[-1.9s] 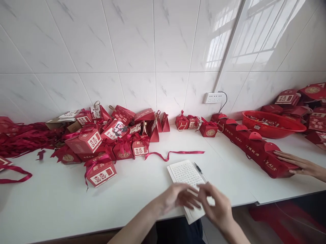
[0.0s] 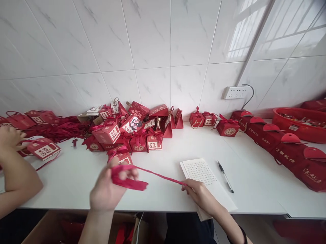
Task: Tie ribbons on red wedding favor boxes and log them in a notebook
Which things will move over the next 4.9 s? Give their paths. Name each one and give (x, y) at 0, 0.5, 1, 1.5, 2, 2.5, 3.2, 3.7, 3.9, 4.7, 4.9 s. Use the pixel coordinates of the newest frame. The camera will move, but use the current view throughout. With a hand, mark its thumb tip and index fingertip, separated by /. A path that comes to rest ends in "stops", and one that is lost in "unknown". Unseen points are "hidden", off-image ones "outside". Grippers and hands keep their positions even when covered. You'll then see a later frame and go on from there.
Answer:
loose red satin ribbon: (142, 170) hidden hidden hidden hidden (95, 185) stops
red favor box with bow and round gold emblem: (228, 127) (228, 127) (228, 127) (228, 127) (228, 125) (202, 150) (170, 176) (171, 177) stops
right hand: (185, 185)/(181, 191) (208, 188)/(205, 190) (223, 184)/(216, 187) (229, 147)/(228, 147) (223, 125)/(238, 122) (212, 161)/(206, 134) (189, 175)/(187, 185) (181, 182)/(183, 195) (184, 188)/(185, 200) (170, 188)/(174, 203) (171, 190)/(178, 202)

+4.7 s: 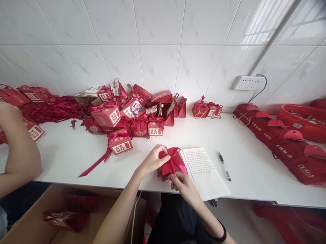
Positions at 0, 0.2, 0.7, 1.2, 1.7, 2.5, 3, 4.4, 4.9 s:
red favor box with bow and round gold emblem: (171, 163) (172, 163) (171, 164) (170, 165) (170, 165) (172, 166) (172, 166) (173, 177) (174, 175)
left hand: (168, 156)/(167, 156) (169, 158)/(170, 158) (170, 157)/(171, 158) (170, 158)/(172, 158) (159, 159)/(161, 151) (162, 158)/(163, 161) (161, 159)/(163, 162) (171, 162)/(173, 159) (171, 160)/(173, 161)
right hand: (170, 172)/(173, 185) (171, 174)/(176, 185) (169, 176)/(174, 186) (169, 181)/(175, 190) (192, 169)/(196, 183) (186, 168)/(189, 180) (186, 168)/(189, 180) unknown

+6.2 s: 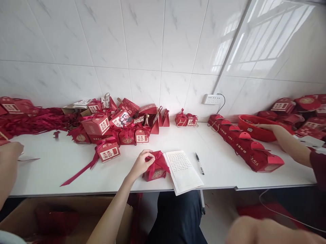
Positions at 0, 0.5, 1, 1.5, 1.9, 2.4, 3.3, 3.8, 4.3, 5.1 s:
left hand: (154, 158)/(154, 160) (154, 157)/(154, 159) (153, 157)/(154, 159) (155, 159)/(156, 160) (155, 159)/(156, 161) (156, 159)/(157, 161) (157, 158)/(158, 155) (151, 155)/(152, 155) (153, 157)/(152, 156) (151, 155)/(147, 162)

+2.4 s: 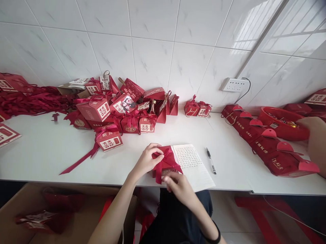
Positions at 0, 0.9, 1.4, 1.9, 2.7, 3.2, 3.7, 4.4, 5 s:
left hand: (163, 155)/(163, 156) (164, 154)/(165, 150) (157, 150)/(158, 150) (159, 154)/(158, 151) (157, 150)/(152, 157) (156, 152)/(152, 160) (155, 152)/(151, 160) (165, 155)/(166, 158) (165, 157)/(166, 158)
right hand: (165, 174)/(167, 185) (185, 158)/(185, 166) (172, 149)/(174, 155) (174, 151)/(174, 153) (173, 150)/(174, 153) (176, 151)/(176, 152) (178, 152)/(178, 152) (162, 173)/(157, 173) (161, 175)/(156, 175)

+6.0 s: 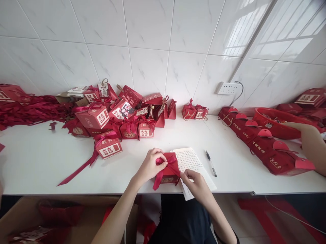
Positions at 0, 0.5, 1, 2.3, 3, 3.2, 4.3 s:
left hand: (166, 162)/(166, 163) (166, 163)/(166, 164) (157, 152)/(152, 162) (156, 156)/(155, 164) (164, 159)/(165, 158) (166, 160)/(167, 162) (166, 161)/(167, 163)
right hand: (181, 171)/(187, 184) (183, 176)/(194, 187) (174, 153)/(176, 160) (152, 181)/(152, 166) (168, 181)/(162, 180) (167, 181)/(162, 181) (173, 154)/(175, 160)

